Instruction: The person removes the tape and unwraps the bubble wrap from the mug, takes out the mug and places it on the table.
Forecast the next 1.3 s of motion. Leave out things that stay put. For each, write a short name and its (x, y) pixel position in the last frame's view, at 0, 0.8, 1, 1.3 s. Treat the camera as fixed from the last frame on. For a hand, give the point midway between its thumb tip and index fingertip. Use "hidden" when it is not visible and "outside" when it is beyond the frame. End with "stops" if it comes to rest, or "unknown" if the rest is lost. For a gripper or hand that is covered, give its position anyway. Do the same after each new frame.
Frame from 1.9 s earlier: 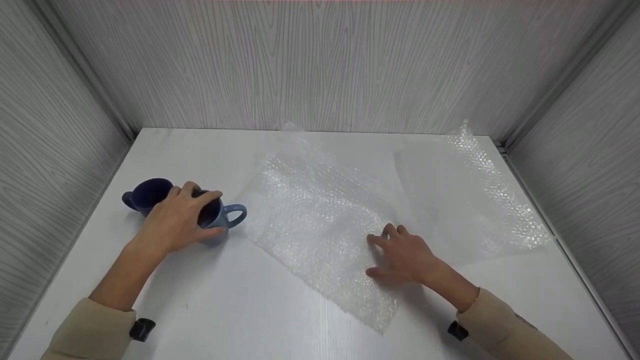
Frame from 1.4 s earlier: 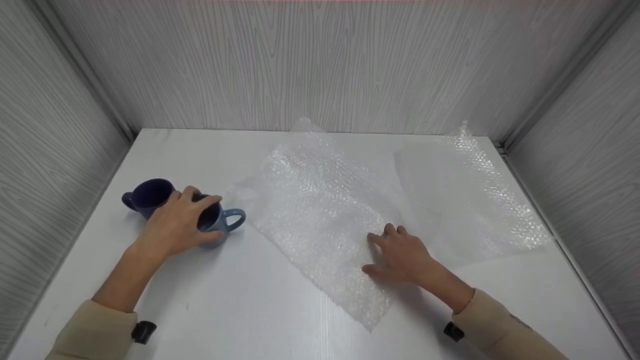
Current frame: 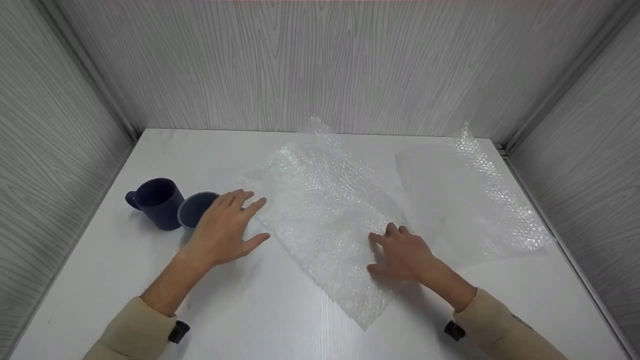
left hand: (263, 212) (312, 243) stops

